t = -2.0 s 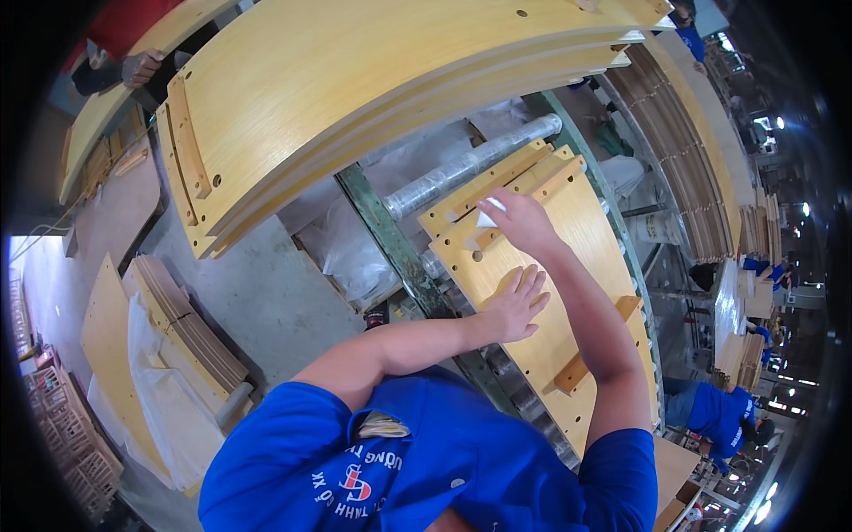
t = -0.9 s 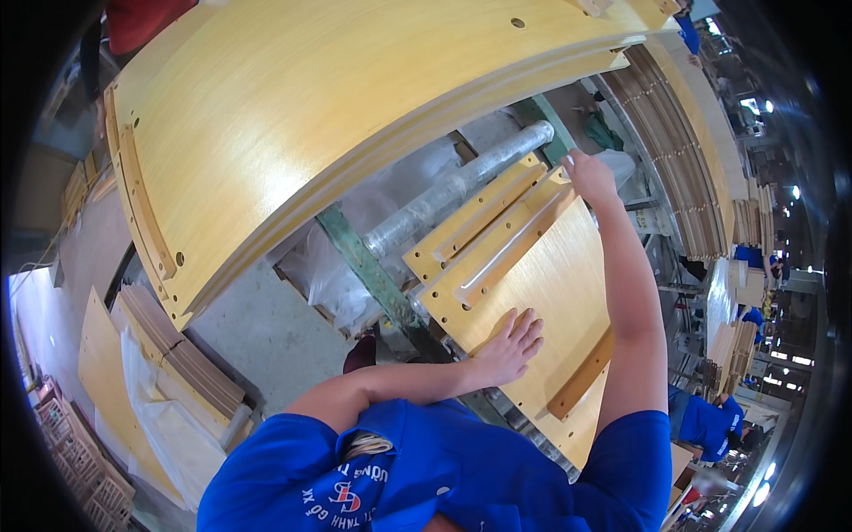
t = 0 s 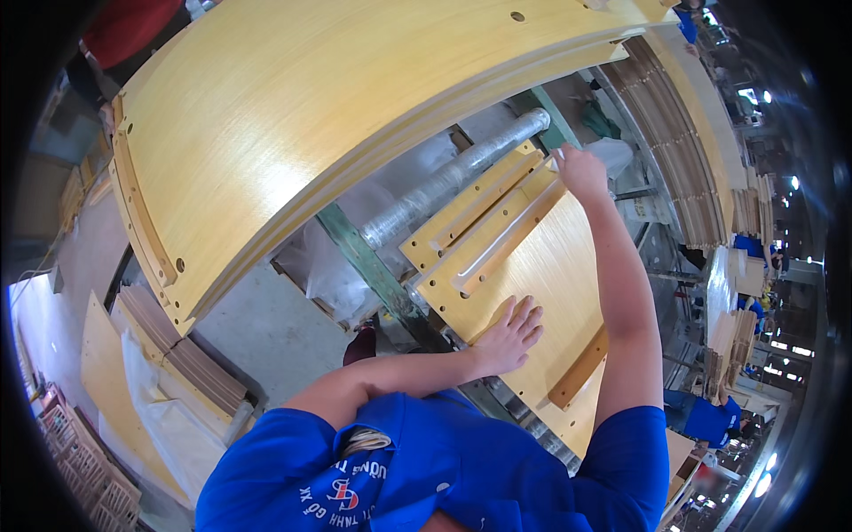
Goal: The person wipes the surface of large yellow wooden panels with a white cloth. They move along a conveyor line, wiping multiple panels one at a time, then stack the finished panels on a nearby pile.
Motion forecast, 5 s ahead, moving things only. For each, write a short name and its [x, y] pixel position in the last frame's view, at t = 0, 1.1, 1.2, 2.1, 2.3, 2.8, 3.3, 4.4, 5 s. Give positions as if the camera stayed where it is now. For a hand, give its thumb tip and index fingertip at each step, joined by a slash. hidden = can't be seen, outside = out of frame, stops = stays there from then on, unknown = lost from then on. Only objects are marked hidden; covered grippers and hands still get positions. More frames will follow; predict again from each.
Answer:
small white cloth-like glue bag: [558, 157] [506, 215] [495, 224] [441, 271] [446, 284] [455, 299] [476, 330] [525, 396] [554, 428]
left hand: [528, 355]/[543, 324] [529, 353]/[544, 323] [529, 352]/[544, 322] [536, 358]/[541, 331] [466, 388]/[480, 383] [328, 358]/[328, 354] [334, 338]/[332, 334] [366, 329]/[359, 324] [395, 361]/[390, 355]
right hand: [555, 153]/[565, 157] [501, 208]/[514, 209] [491, 219]/[504, 219] [439, 273]/[454, 273] [442, 283]/[457, 285] [451, 295]/[466, 300] [473, 325]/[483, 333] [530, 393]/[525, 402] [560, 427]/[552, 431]

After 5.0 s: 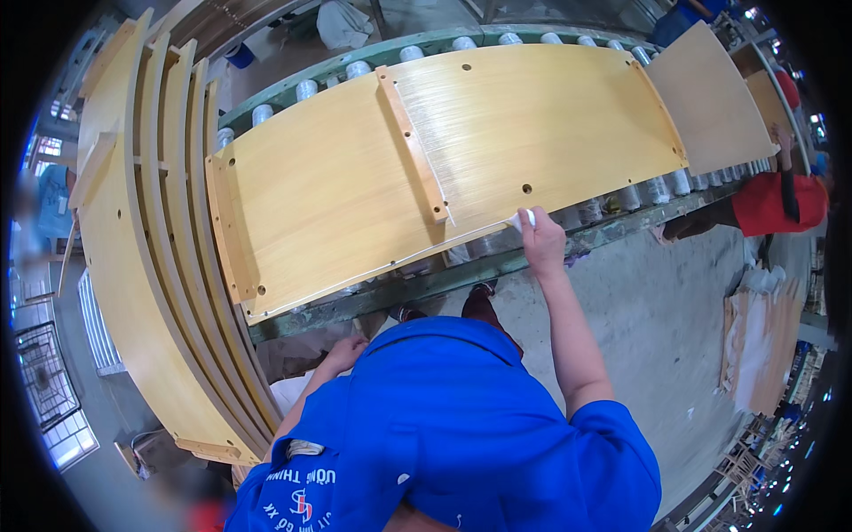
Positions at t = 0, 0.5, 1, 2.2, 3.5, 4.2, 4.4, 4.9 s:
small white cloth-like glue bag: [522, 219] [544, 214] [592, 197] [657, 180] [698, 179] [586, 256] [557, 294] [600, 364]
left hand: [367, 342]/[368, 341] [443, 287]/[447, 276] [500, 247]/[500, 210] [493, 231]/[496, 197] [490, 229]/[493, 198] [578, 288]/[572, 273] [549, 316]/[544, 308] [586, 380]/[582, 370]
right hand: [521, 211]/[529, 222] [545, 206]/[552, 218] [593, 189]/[596, 200] [660, 172]/[659, 178] [699, 172]/[692, 175] [605, 254]/[585, 239] [564, 299]/[551, 286] [605, 380]/[608, 361]

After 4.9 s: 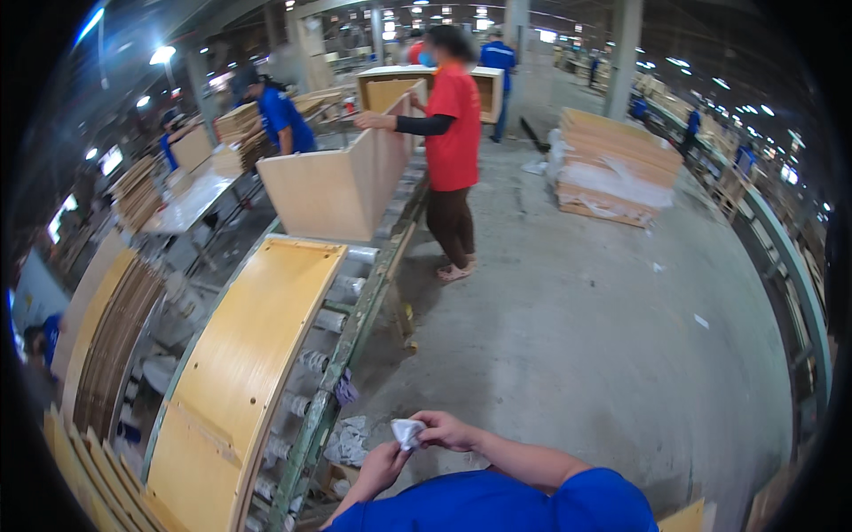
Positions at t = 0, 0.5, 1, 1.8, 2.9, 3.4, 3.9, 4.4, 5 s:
small white cloth-like glue bag: [406, 432] [571, 375] [594, 291] [625, 214] [647, 178] [626, 161] [634, 149] [639, 153] [640, 146]
left hand: [412, 452]/[407, 449] [562, 386]/[560, 381] [589, 301]/[587, 297] [616, 214]/[610, 218] [640, 179]/[644, 185] [621, 162]/[621, 166] [631, 148]/[635, 153] [639, 156]/[636, 157] [640, 147]/[638, 149]
right hand: [420, 436]/[406, 424] [576, 382]/[566, 374] [599, 297]/[596, 292] [620, 219]/[618, 215] [642, 179]/[641, 176] [620, 160]/[619, 161] [631, 149]/[630, 148] [637, 152]/[636, 152] [642, 147]/[639, 144]

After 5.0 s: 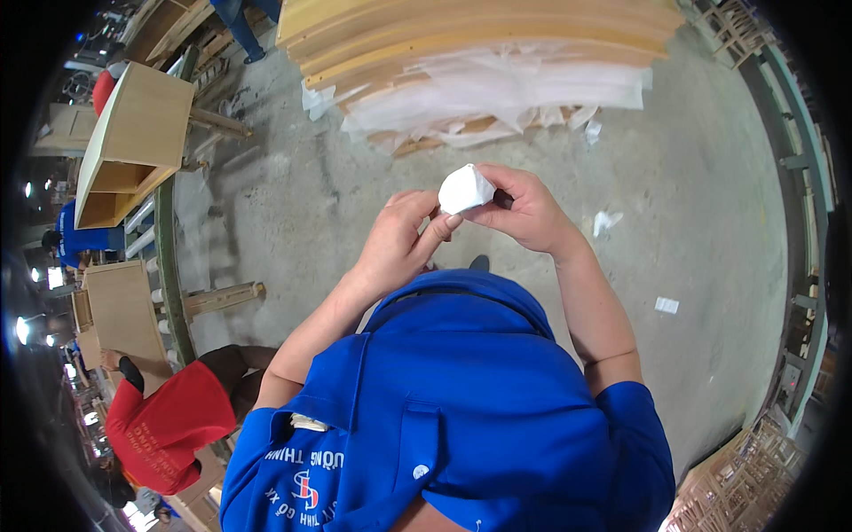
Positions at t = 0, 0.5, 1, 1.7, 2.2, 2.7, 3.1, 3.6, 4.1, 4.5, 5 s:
small white cloth-like glue bag: [463, 190] [447, 193] [486, 194] [450, 222] [446, 229] [395, 260] [433, 169] [465, 187] [475, 193] [483, 182] [453, 178]
left hand: [458, 218]/[450, 220] [440, 222]/[445, 223] [473, 222]/[477, 219] [450, 241]/[445, 247] [448, 246]/[444, 247] [400, 277]/[404, 279] [431, 200]/[434, 204] [454, 219]/[454, 208] [465, 227]/[457, 216] [470, 209]/[470, 207] [429, 196]/[447, 208]
right hand: [471, 217]/[456, 183] [455, 224]/[443, 198] [482, 212]/[477, 200] [549, 283]/[546, 276] [524, 273]/[524, 268] [493, 265]/[494, 260] [468, 232]/[464, 216] [469, 207]/[462, 190] [477, 212]/[471, 201] [486, 185]/[478, 172] [450, 185]/[437, 169]

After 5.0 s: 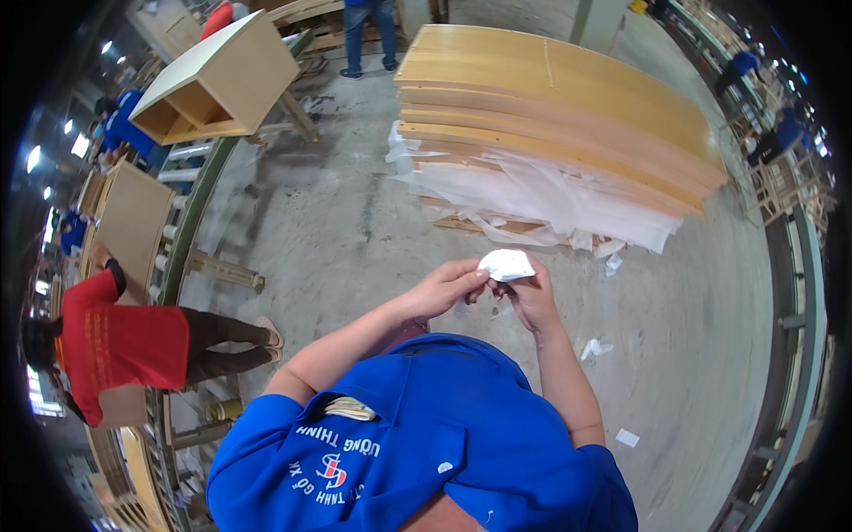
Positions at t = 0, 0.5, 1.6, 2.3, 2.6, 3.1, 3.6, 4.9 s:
small white cloth-like glue bag: [506, 265] [483, 266] [430, 298] [431, 292] [414, 334] [407, 336] [439, 334] [475, 270]
left hand: [485, 271]/[492, 286] [481, 280]/[492, 280] [423, 307]/[421, 304] [423, 300]/[420, 301] [409, 356]/[415, 342] [403, 364]/[408, 352] [421, 358]/[425, 340] [464, 288]/[473, 295]
right hand: [502, 269]/[496, 253] [492, 285]/[488, 273] [530, 352]/[533, 356] [522, 361]/[526, 364] [498, 371]/[499, 366] [497, 367]/[505, 368] [498, 366]/[504, 365] [487, 309]/[478, 303]

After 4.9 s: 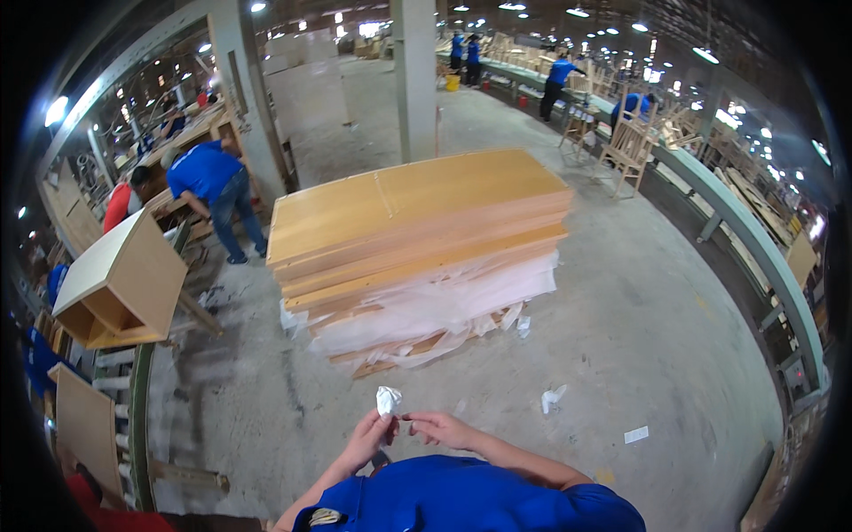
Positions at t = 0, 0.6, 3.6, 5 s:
small white cloth-like glue bag: [387, 400] [422, 392] [508, 280] [411, 230]
left hand: [386, 418]/[397, 420] [418, 414]/[425, 415] unknown
right hand: [414, 425]/[405, 424] [428, 401]/[414, 394] [505, 301]/[503, 280] [408, 221]/[406, 221]

